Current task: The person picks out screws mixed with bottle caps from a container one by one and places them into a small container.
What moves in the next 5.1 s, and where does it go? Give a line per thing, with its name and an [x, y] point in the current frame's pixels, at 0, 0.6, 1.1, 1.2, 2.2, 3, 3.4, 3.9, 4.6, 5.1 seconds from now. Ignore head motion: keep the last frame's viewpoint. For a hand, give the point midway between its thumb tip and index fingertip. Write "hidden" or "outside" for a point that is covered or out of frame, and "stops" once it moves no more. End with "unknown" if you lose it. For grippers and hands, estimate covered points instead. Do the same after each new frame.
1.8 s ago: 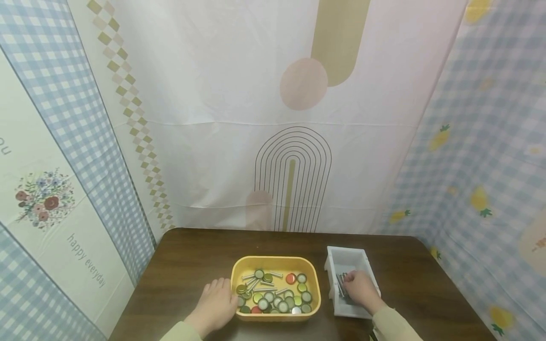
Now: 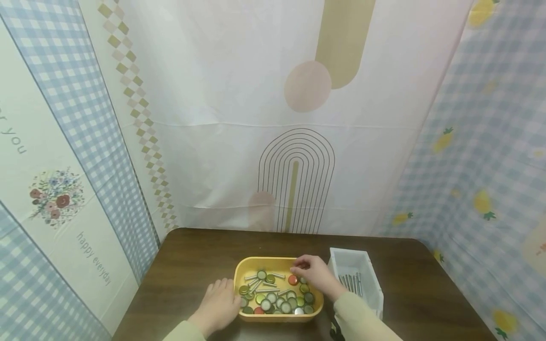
long silver screw: [284, 291] [284, 291] [283, 288] [283, 288] [283, 285] [282, 282] [289, 270] [318, 261] [349, 268] [348, 276]
right hand: [294, 268] [286, 288] [284, 288] [284, 288] [284, 288] [284, 285] [292, 272] [317, 261] [351, 269] [351, 277]

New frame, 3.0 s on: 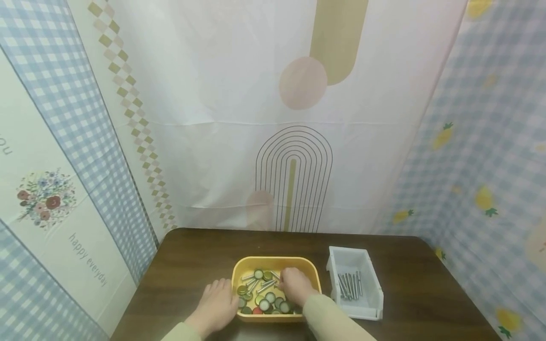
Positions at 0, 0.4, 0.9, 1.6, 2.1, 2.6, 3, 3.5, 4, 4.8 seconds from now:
long silver screw: [280, 282] [286, 271] [316, 262] [348, 268] [347, 277] [346, 278] [345, 278] hidden hidden hidden
right hand: [282, 286] [290, 273] [316, 261] [351, 269] [351, 277] [350, 278] [350, 277] [344, 263] [325, 255] [281, 274]

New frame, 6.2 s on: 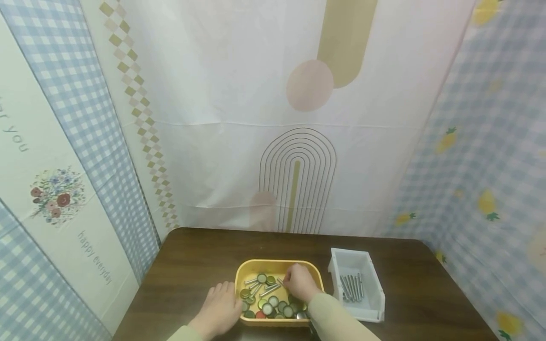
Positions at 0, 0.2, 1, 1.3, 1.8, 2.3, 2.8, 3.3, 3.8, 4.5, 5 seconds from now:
long silver screw: [282, 282] [283, 284] [283, 285] [283, 285] [283, 285] [283, 285] [290, 277] [321, 263] [347, 267] [351, 275] hidden
right hand: [290, 285] [293, 285] [290, 286] [290, 285] [290, 284] [289, 285] [295, 281] [323, 267] [350, 269] stops

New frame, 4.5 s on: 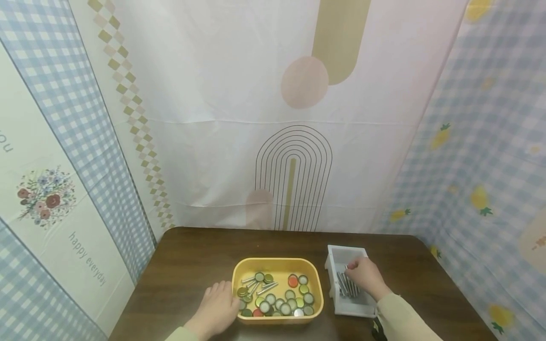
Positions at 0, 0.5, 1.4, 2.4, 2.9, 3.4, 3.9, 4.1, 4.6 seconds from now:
right hand: [351, 271] [348, 269] [298, 262] [269, 288] [270, 289] [283, 289] stops

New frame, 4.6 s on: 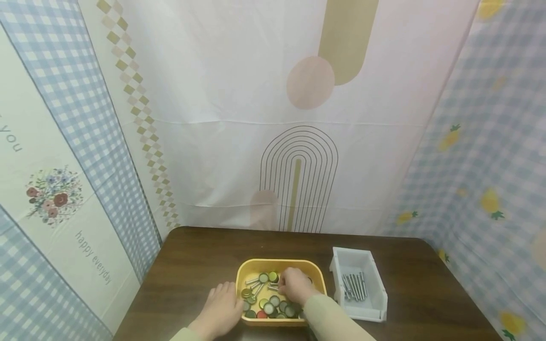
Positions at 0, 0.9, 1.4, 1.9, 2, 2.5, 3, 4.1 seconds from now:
long silver screw: [276, 285] [277, 285] [277, 284] [283, 278] [289, 272] [319, 255] [345, 256] [348, 271]
right hand: [284, 291] [283, 291] [283, 291] [291, 281] [295, 277] [323, 261] [348, 263] [353, 276]

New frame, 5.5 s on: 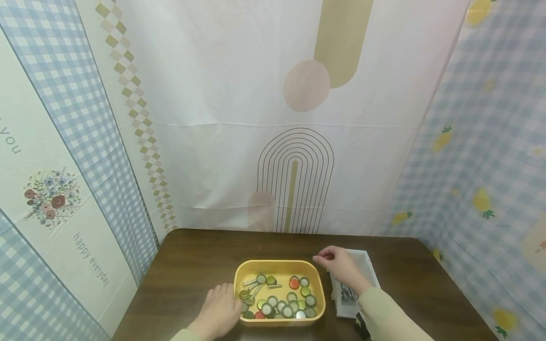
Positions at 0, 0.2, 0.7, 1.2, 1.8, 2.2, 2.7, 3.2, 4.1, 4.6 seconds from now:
long silver screw: [276, 286] [276, 286] [276, 286] [275, 286] [275, 285] [274, 286] [275, 286] [276, 283] [286, 273] [318, 256]
right hand: [318, 258] [299, 264] [276, 281] [275, 287] [277, 288] [278, 287] [278, 287] [278, 286] [290, 275] [319, 259]

